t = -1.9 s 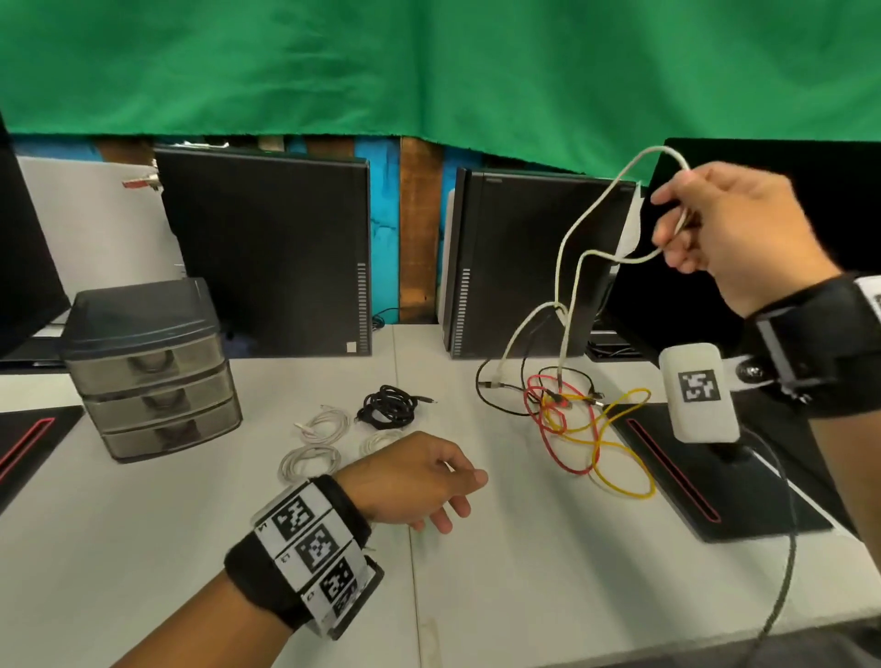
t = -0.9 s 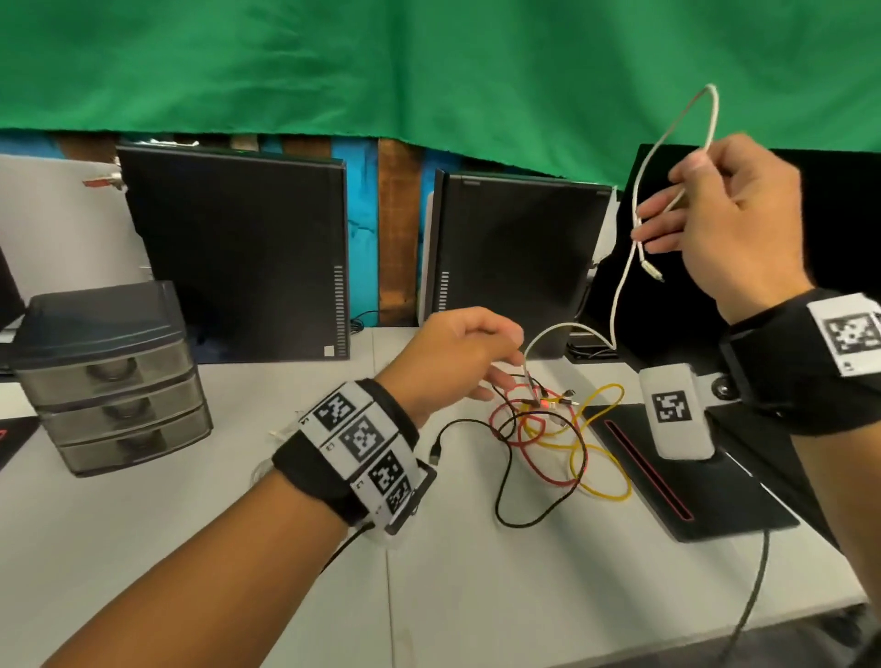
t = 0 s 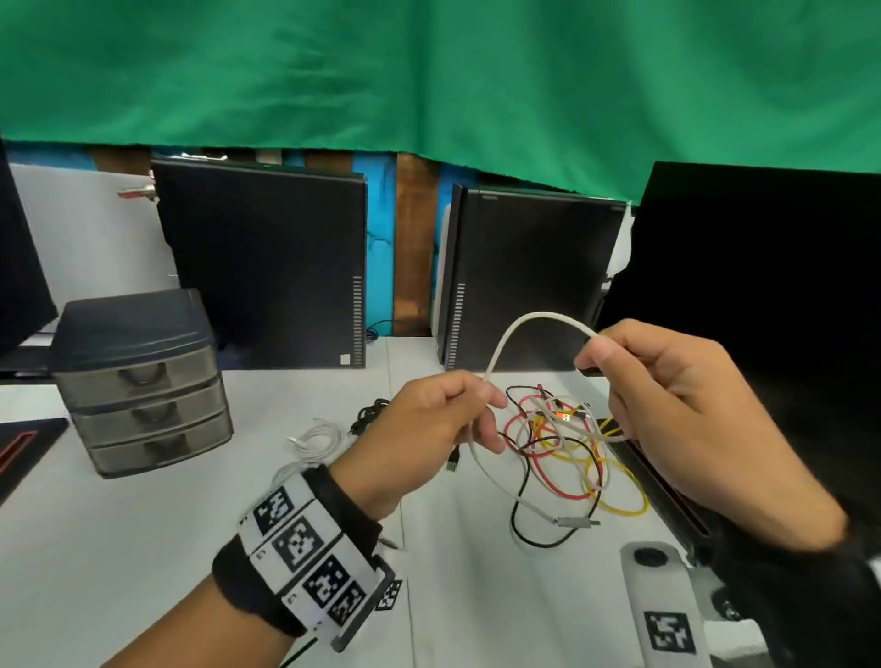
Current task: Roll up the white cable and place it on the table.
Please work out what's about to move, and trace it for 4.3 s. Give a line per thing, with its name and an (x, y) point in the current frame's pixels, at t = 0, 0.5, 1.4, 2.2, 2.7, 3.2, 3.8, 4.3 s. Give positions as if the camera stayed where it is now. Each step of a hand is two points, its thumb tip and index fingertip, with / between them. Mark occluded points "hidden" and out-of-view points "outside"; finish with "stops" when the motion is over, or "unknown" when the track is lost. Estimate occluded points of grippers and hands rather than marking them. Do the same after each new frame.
white cable: (516, 331) (423, 558) (406, 449) (374, 542) (395, 486) (359, 511) (420, 503) (341, 495)
left hand: (484, 380)/(505, 401) (446, 416)/(448, 467) (343, 457)/(378, 474) (367, 487)/(387, 509) (348, 489)/(375, 538) (367, 476)/(387, 498) (393, 528)/(411, 569) (321, 431)/(373, 441)
right hand: (594, 341)/(577, 377) (459, 445)/(432, 400) (436, 472)/(415, 470) (384, 599)/(388, 605) (430, 482)/(398, 470) (382, 605)/(378, 601) (463, 469)/(446, 456) (357, 586)/(342, 574)

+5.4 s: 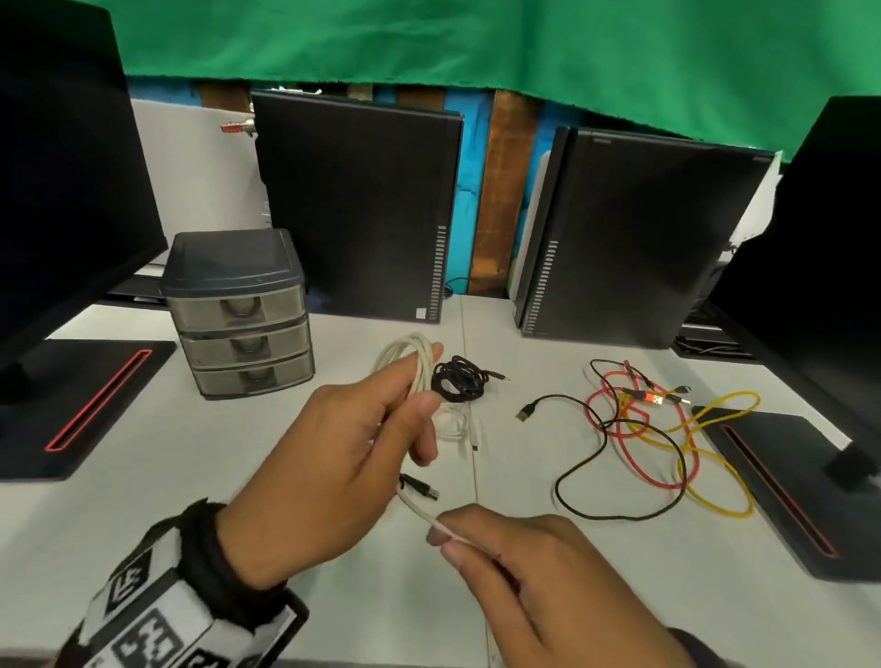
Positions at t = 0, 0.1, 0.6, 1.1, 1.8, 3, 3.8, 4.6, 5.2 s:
white cable: (413, 379) (412, 385) (478, 510) (431, 397) (494, 495) (485, 473) (470, 496) (461, 502) (478, 492)
left hand: (433, 392)/(442, 433) (425, 403)/(416, 447) (470, 525)/(509, 546) (380, 346)/(456, 360) (498, 469)/(466, 534) (476, 427)/(483, 512) (483, 473)/(490, 458) (467, 461)/(460, 490) (474, 472)/(485, 459)
right hand: (439, 555)/(412, 540) (465, 554)/(447, 537) (582, 430)/(558, 411) (554, 432)/(532, 403) (476, 551)/(482, 542) (516, 466)/(501, 455) (490, 471)/(471, 455) (481, 510)/(459, 492) (481, 490)/(471, 489)

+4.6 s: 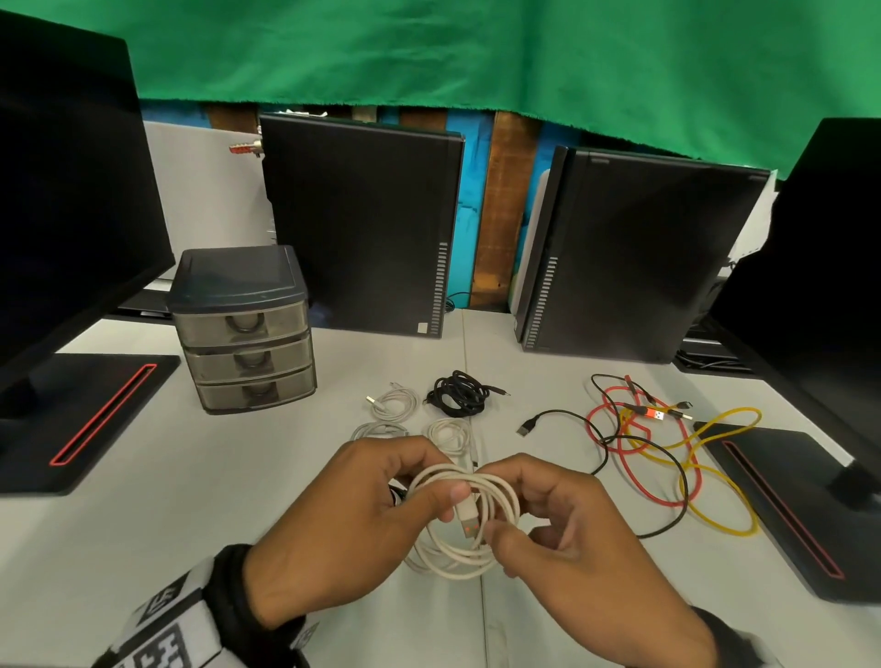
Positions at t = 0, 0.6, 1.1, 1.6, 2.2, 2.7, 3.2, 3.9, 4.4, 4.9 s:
white cable: (460, 521) (475, 513) (471, 532) (473, 510) (445, 534) (459, 518) (457, 524) (463, 565) (508, 537) (500, 554)
left hand: (465, 479)/(459, 508) (472, 490)/(484, 477) (461, 499)/(472, 508) (468, 483)/(474, 501) (468, 460)/(455, 533) (461, 461)/(493, 480) (449, 466)/(491, 487) (486, 541)/(489, 518) (450, 447)/(447, 471) (478, 491)/(490, 518)
right hand: (479, 529)/(458, 511) (479, 509)/(469, 508) (467, 514)/(459, 463) (491, 507)/(476, 455) (473, 520)/(463, 471) (475, 482)/(457, 447) (507, 468)/(486, 420) (497, 514)/(479, 459) (520, 502)/(508, 449) (506, 515)/(491, 463)

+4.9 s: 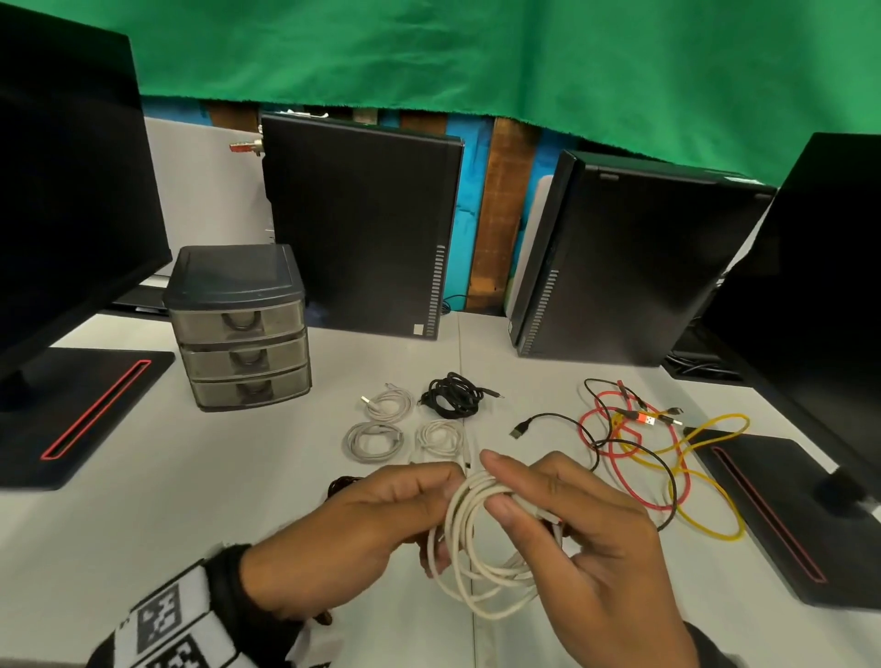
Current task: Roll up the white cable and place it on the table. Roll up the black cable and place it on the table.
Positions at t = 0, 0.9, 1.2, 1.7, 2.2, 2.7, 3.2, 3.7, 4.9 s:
white cable: (489, 545) (495, 540) (471, 541) (423, 529) (447, 498) (461, 497) stops
black cable: (606, 448) (606, 448) (606, 448) (606, 448) (606, 448) (606, 448) (659, 466) (709, 472) (779, 596)
left hand: (469, 489)/(481, 517) (466, 509)/(496, 516) (473, 484)/(503, 492) (433, 495)/(449, 436) (398, 425)/(410, 399) (425, 457)/(435, 438) (562, 498)/(561, 477) (581, 495)/(584, 495) (678, 490)/(679, 489)
right hand: (496, 513)/(483, 462) (494, 514)/(479, 464) (488, 501)/(471, 458) (456, 491)/(451, 495) (473, 475)/(489, 464) (550, 469)/(551, 469) (566, 503)/(582, 495) (668, 510)/(714, 550) (710, 482)/(708, 504)

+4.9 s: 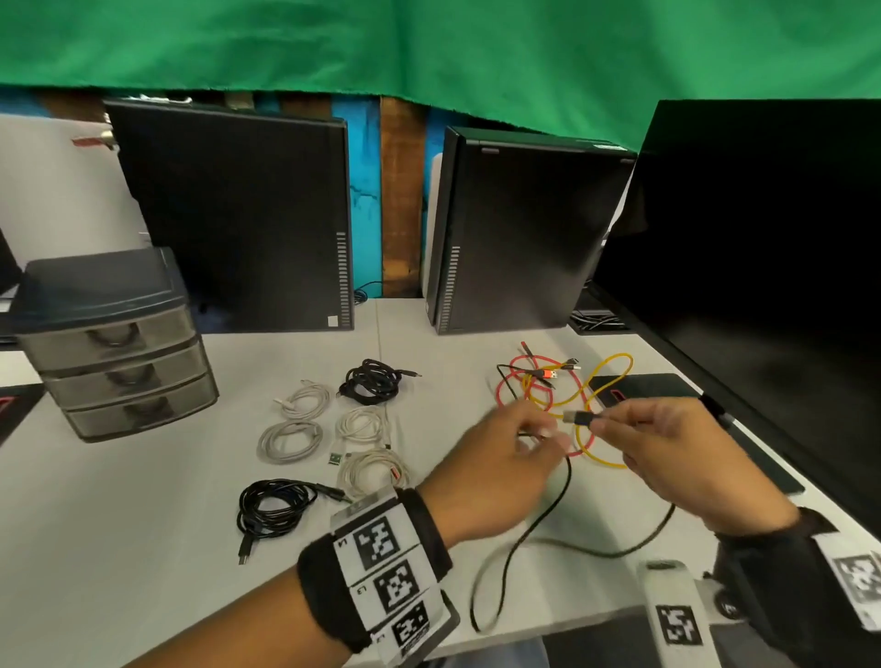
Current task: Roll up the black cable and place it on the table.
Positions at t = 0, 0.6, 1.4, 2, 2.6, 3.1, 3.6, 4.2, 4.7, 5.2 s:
black cable: (551, 496) (454, 375) (449, 464) hidden (329, 401) hidden (236, 407) (499, 364) (490, 261) (334, 409)
red cable: (540, 393) (540, 393) (540, 393) (540, 393) (540, 393) (540, 393) (538, 444) (517, 529) (517, 501) (441, 448)
yellow cable: (595, 399) (595, 399) (595, 399) (595, 399) (595, 399) (595, 399) (558, 428) (545, 505) (547, 483) (497, 412)
left hand: (562, 431)/(566, 431) (462, 364)/(466, 401) (536, 426)/(564, 492) (525, 398)/(541, 457) (409, 322)/(460, 341) (430, 447)/(442, 533) (395, 354)/(430, 384) (533, 348)/(520, 383) (448, 241)/(453, 275) (408, 359)/(400, 406)
right hand: (592, 420)/(591, 439) (555, 408)/(538, 402) (572, 426)/(557, 424) (540, 514)/(526, 526) (462, 448)/(440, 458) (448, 453)/(446, 465) (444, 465)/(443, 475) (568, 382)/(558, 349) (489, 577)/(510, 583) (520, 375)/(492, 360)

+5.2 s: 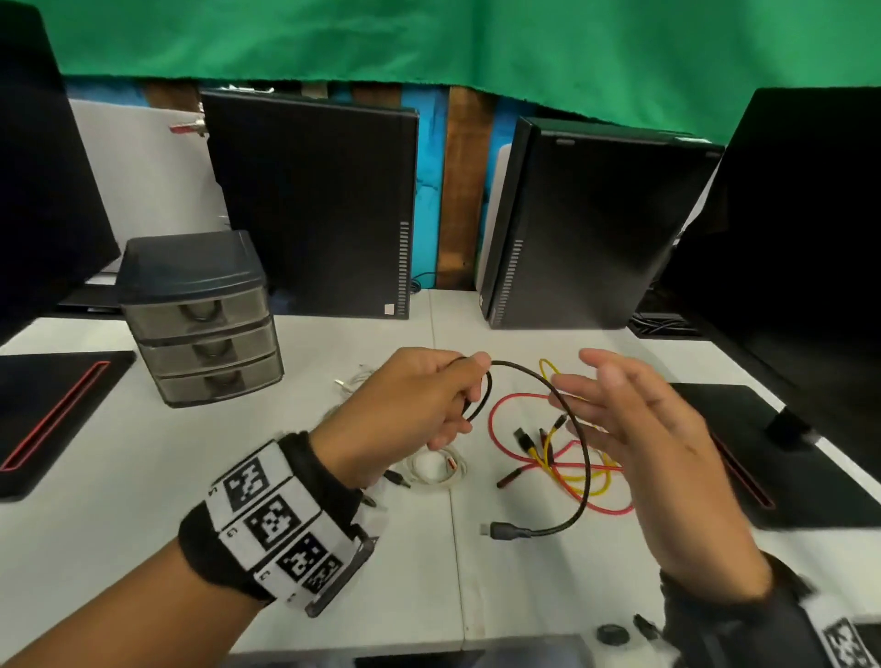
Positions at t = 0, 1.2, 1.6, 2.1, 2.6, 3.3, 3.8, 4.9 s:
black cable: (530, 393) (442, 515) (429, 476) (453, 489) (456, 516) (456, 501) (454, 487) (308, 324)
left hand: (485, 351)/(475, 397) (462, 447)/(464, 567) (434, 408)/(428, 487) (477, 466)/(470, 455) (469, 478)/(467, 499) (457, 429)/(458, 497) (436, 443)/(439, 429) (294, 334)/(297, 329)
right hand: (608, 375)/(573, 358) (478, 484)/(468, 470) (450, 518)/(434, 447) (472, 473)/(458, 467) (474, 498)/(472, 470) (475, 474)/(464, 433) (472, 470)/(464, 436) (399, 322)/(402, 320)

